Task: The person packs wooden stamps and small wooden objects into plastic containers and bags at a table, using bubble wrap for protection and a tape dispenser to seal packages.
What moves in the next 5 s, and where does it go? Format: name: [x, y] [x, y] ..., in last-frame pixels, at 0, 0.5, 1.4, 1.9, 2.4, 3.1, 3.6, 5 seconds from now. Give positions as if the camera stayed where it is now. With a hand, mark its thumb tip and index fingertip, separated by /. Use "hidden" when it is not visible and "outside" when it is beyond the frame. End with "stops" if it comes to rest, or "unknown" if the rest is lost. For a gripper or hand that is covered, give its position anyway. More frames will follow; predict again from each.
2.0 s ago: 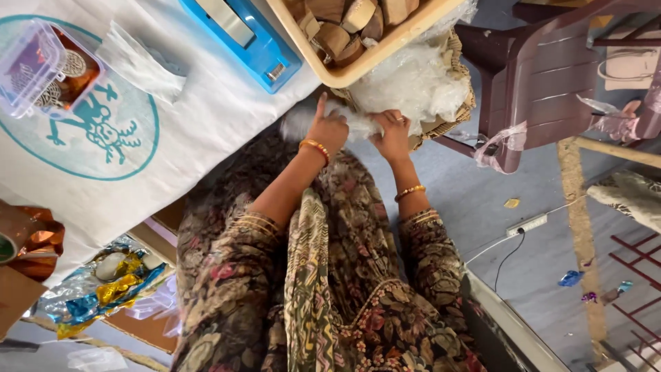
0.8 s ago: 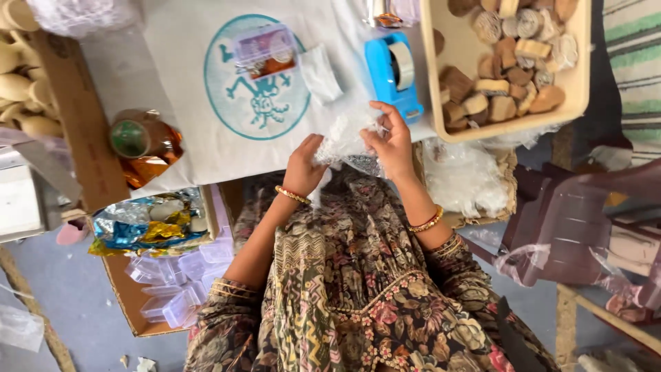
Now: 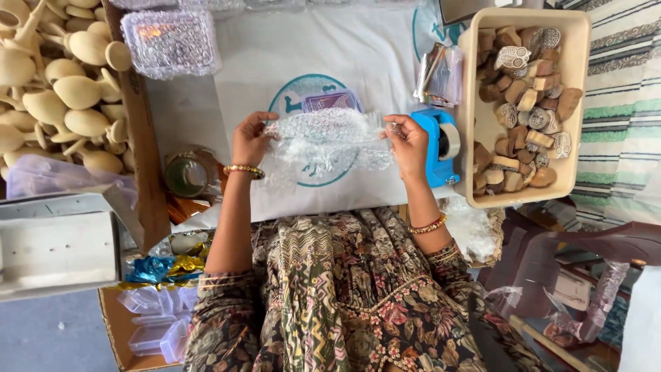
clear bubble wrap sheet: [328, 139] [343, 140] [369, 139] [375, 149] [357, 141] [360, 139] [344, 127] [343, 122]
left hand: [270, 132]/[276, 118] [352, 139]/[354, 104] [353, 129]/[357, 130] [381, 143]/[376, 129] [350, 121]/[342, 113] [352, 129]/[351, 124] [308, 117]/[309, 97] [344, 143]/[335, 123]
right hand: [386, 128]/[386, 119] [372, 135]/[369, 126] [385, 113]/[387, 114] [388, 124]/[390, 121] [374, 150]/[374, 133] [351, 138]/[375, 78] [386, 123]/[387, 113] [357, 142]/[363, 141]

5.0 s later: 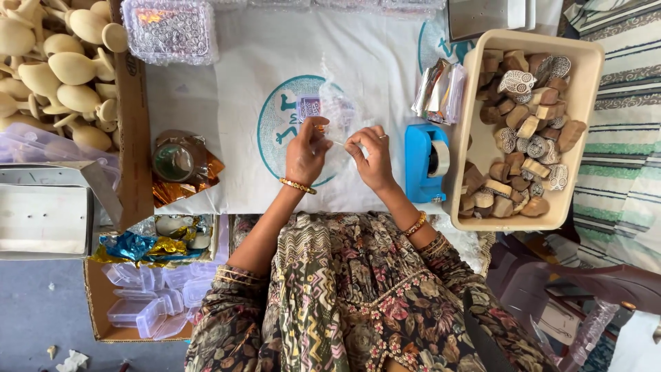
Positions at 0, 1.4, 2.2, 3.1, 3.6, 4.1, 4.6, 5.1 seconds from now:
clear bubble wrap sheet: [333, 124] [338, 143] [330, 130] [346, 150] [348, 157] [352, 159] [333, 162] [326, 151]
left hand: [331, 145]/[324, 124] [326, 161]/[326, 154] [307, 155]/[302, 144] [351, 155]/[340, 144] [350, 152]/[338, 147] [321, 157]/[319, 137] [339, 168]/[333, 138] [286, 121]/[290, 122]
right hand: [344, 146]/[350, 146] [348, 151]/[350, 149] [354, 148]/[358, 145] [354, 132]/[356, 130] [356, 134]/[356, 130] [360, 135]/[360, 128] [342, 159]/[342, 121] [372, 143]/[375, 145]

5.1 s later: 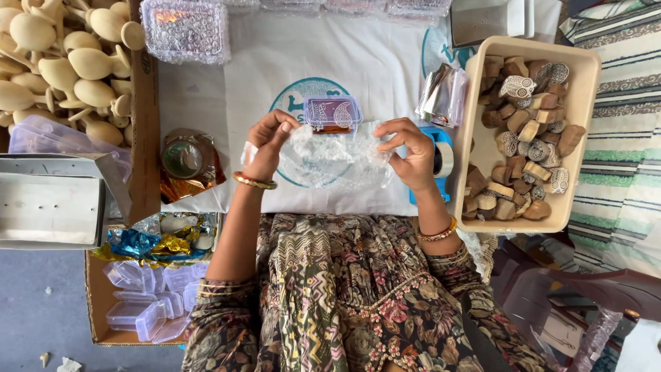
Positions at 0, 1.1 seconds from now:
clear bubble wrap sheet: [333, 155] [345, 139]
left hand: [294, 125]/[298, 127] [289, 120]/[272, 96]
right hand: [378, 149]/[381, 150] [400, 129]/[412, 106]

